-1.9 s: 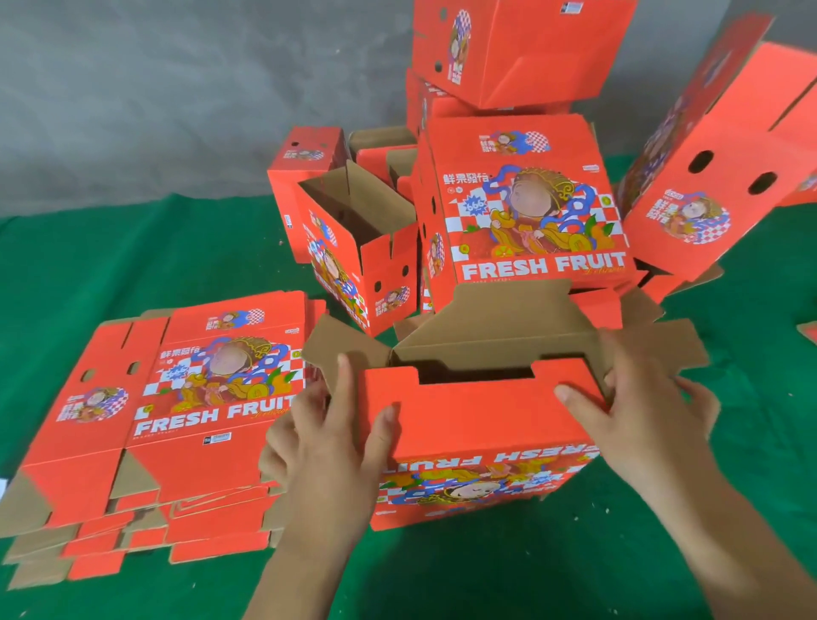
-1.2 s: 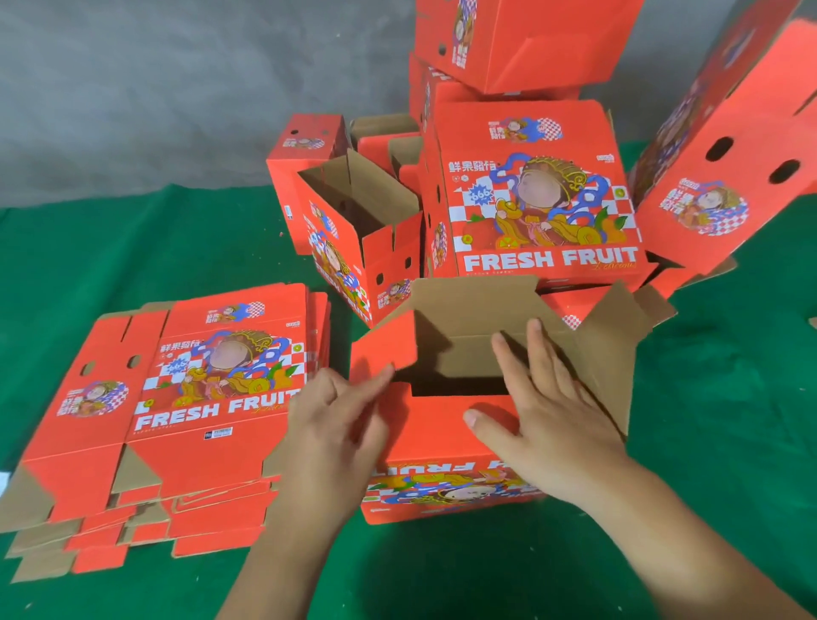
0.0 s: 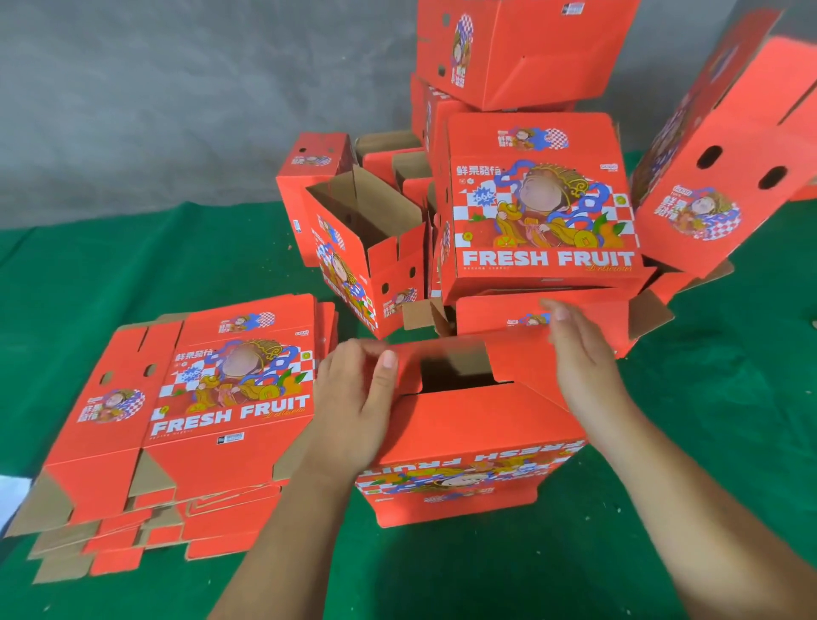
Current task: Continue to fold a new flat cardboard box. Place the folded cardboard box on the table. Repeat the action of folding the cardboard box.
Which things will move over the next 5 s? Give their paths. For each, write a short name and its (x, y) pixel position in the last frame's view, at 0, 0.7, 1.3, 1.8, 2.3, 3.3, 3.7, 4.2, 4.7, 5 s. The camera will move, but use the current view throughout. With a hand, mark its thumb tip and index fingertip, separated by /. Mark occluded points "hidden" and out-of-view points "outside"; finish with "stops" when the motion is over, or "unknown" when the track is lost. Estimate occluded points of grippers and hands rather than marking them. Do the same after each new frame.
red Fresh Fruit cardboard box: (470, 422) (464, 424) (470, 430) (467, 458) (421, 432) (400, 78) (303, 134) (277, 202) stops
red Fresh Fruit cardboard box: (189, 399) (189, 399) (189, 399) (189, 399) (189, 399) (189, 399) (189, 399) (189, 399) (205, 395) (206, 401)
left hand: (383, 353)/(388, 362) (421, 386)/(384, 335) (383, 369)/(366, 377) (316, 421)/(318, 420) (346, 466)/(320, 411) (408, 146)/(377, 120) (347, 208)/(328, 191) (352, 261)/(360, 252) (327, 415)/(279, 386) (322, 424)/(293, 400)
right hand: (560, 310)/(530, 304) (473, 387)/(510, 326) (554, 352)/(533, 366) (570, 377)/(551, 392) (480, 404)/(487, 343) (410, 224)/(409, 147) (364, 253)/(358, 208) (363, 297)/(364, 260) (337, 408)/(344, 378) (338, 443)/(345, 420)

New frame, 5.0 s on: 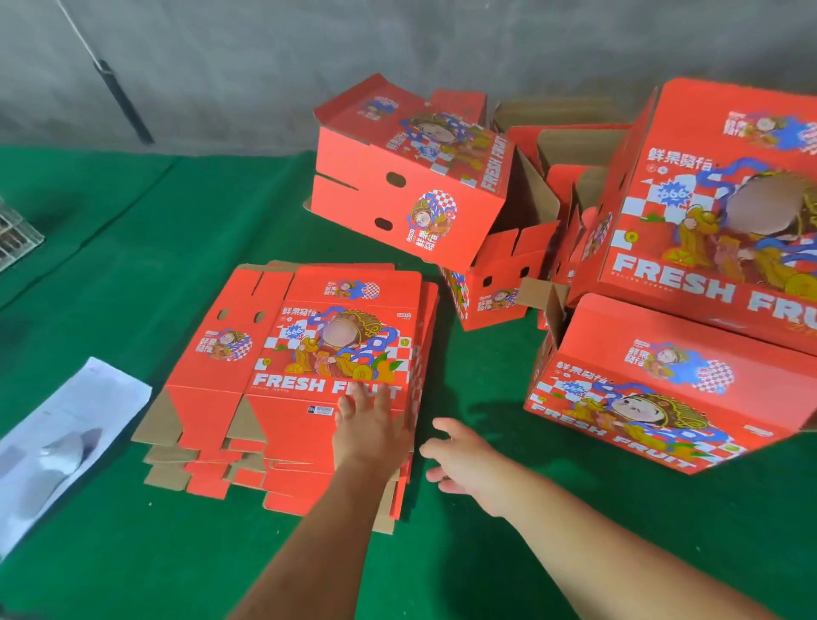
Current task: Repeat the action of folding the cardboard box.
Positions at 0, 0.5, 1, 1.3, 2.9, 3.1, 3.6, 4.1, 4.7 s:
red Fresh Fruit cardboard box: (300, 358) (361, 388) (449, 420) (474, 425) (553, 426) (537, 439) (529, 433) (548, 375) (497, 432)
left hand: (408, 418)/(383, 383) (445, 494)/(456, 456) (338, 473)/(292, 464) (341, 487)/(345, 493) (376, 484)/(411, 468) (416, 463)/(460, 450) (449, 475)/(473, 491) (450, 418)/(498, 404) (395, 412)/(443, 419)
right hand: (424, 447)/(432, 419) (456, 452)/(448, 459) (579, 456)/(565, 442) (600, 453)/(602, 409) outside/(745, 403) (759, 431)/(699, 441) (763, 427)/(711, 418) (779, 391)/(711, 413) (701, 451)/(668, 433)

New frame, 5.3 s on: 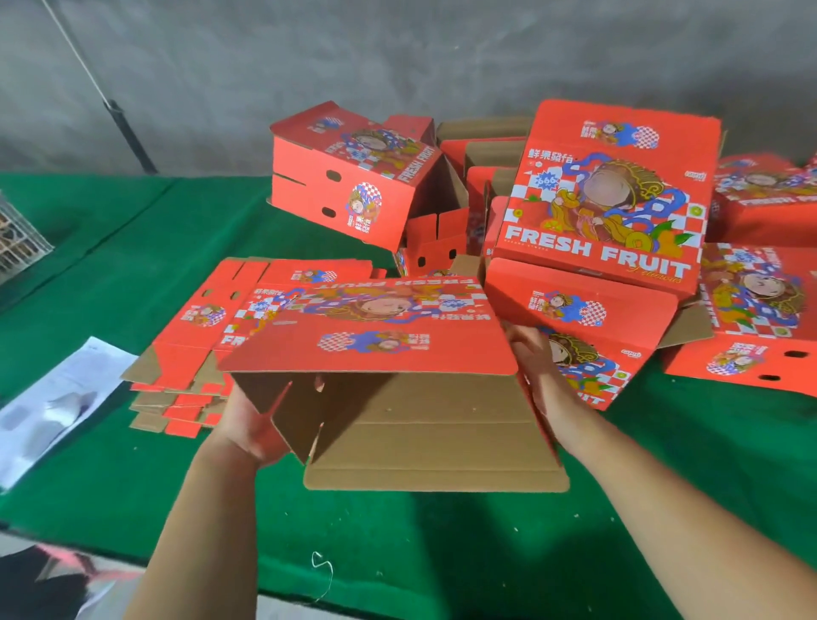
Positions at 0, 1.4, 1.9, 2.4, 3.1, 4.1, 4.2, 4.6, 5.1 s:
red Fresh Fruit cardboard box: (389, 377) (448, 365) (484, 364) (496, 362) (484, 355) (516, 364) (514, 364) (506, 361) (506, 372)
left hand: (305, 360)/(317, 357) (308, 327)/(349, 356) (390, 315)/(419, 337) (392, 328)/(377, 273) (374, 304)/(401, 308) (431, 341)/(431, 320) (442, 333)/(439, 310) (477, 299)/(482, 270) (464, 284)/(455, 313)
right hand: (500, 355)/(495, 365) (569, 391)/(549, 399) (598, 360)/(580, 363) (588, 362)/(591, 362) (582, 373)/(570, 366) (612, 388)/(611, 323) (612, 388)/(609, 325) (611, 380)/(599, 322) (596, 325)/(579, 346)

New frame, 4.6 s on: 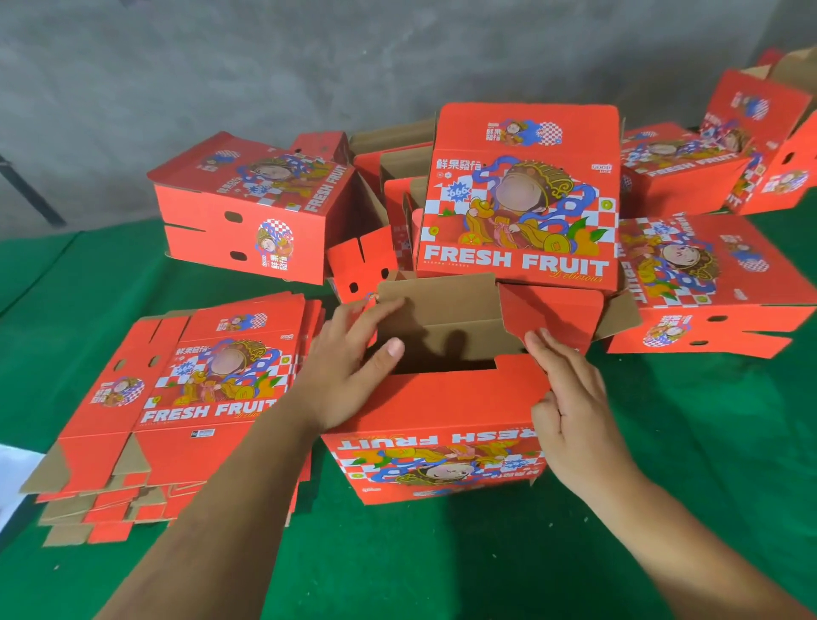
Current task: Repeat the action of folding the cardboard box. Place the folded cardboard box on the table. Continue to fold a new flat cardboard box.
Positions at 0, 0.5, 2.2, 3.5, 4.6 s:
red Fresh Fruit cardboard box: (440, 399) (443, 412) (399, 481) (534, 307) (413, 109)
left hand: (395, 341)/(400, 303) (380, 325)/(381, 353) (239, 489)/(239, 441) (434, 350)/(422, 326) (371, 196)/(339, 151)
right hand: (550, 396)/(528, 337) (522, 347)/(514, 364) (500, 550)/(486, 458) (641, 359)/(629, 340) (449, 216)/(439, 136)

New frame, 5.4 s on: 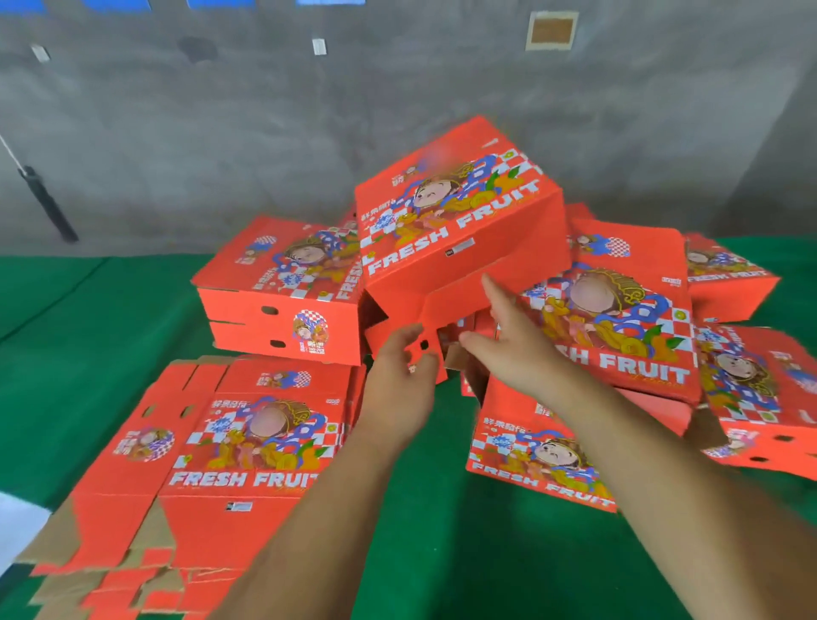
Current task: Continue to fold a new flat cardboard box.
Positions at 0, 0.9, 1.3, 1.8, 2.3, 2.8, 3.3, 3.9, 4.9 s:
red Fresh Fruit cardboard box: (460, 220) (460, 203) (478, 197) (481, 215) stops
red Fresh Fruit cardboard box: (217, 454) (217, 454) (217, 454) (217, 454) (225, 463) (266, 478) (361, 484) (402, 482) (432, 469)
left hand: (427, 351)/(420, 325) (357, 262)/(356, 248) (381, 298)/(368, 268) (373, 355)/(379, 343) (294, 588)/(285, 521) outside/(313, 581) (231, 560)/(238, 554) (250, 587)/(297, 573) outside/(363, 608)
right hand: (463, 336)/(481, 276) (430, 294)/(442, 250) (419, 306)/(423, 284) (391, 366)/(386, 344) (309, 558)/(313, 547) (345, 572)/(357, 566) (477, 545)/(490, 503) (546, 545)/(545, 482) (594, 501)/(583, 446)

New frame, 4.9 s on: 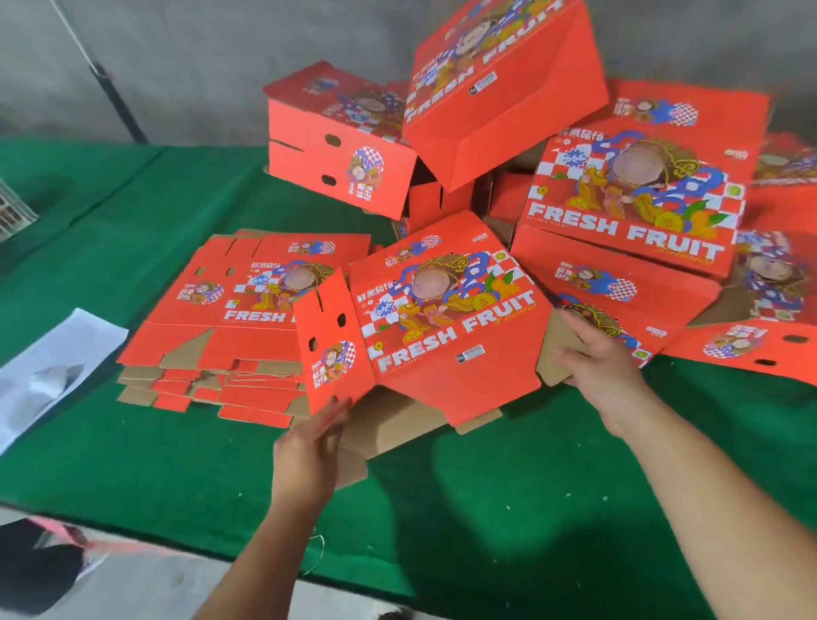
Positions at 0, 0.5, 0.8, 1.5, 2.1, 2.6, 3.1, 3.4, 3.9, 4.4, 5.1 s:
red Fresh Fruit cardboard box: (428, 332) (444, 335) (462, 307) (491, 344) (475, 312) (441, 307) (448, 296) (450, 302) (445, 318) (448, 334) (463, 352)
left hand: (337, 427)/(348, 407) (294, 308)/(319, 318) (287, 270)/(306, 252) (328, 292)/(309, 278) (403, 292)/(370, 235) (383, 312)/(411, 310) (434, 275)/(429, 255) (439, 267)/(453, 257) (414, 238)/(428, 259) (455, 316)/(437, 283) (397, 289)/(419, 313)
right hand: (559, 351)/(560, 305) (613, 289)/(604, 277) (669, 243)/(643, 235) (599, 333)/(582, 308) (600, 330)/(606, 305) (532, 315)/(534, 268) (526, 315)/(552, 259) (526, 321)/(553, 261) (529, 339)/(529, 319) (504, 328)/(531, 279) (572, 286)/(584, 304)

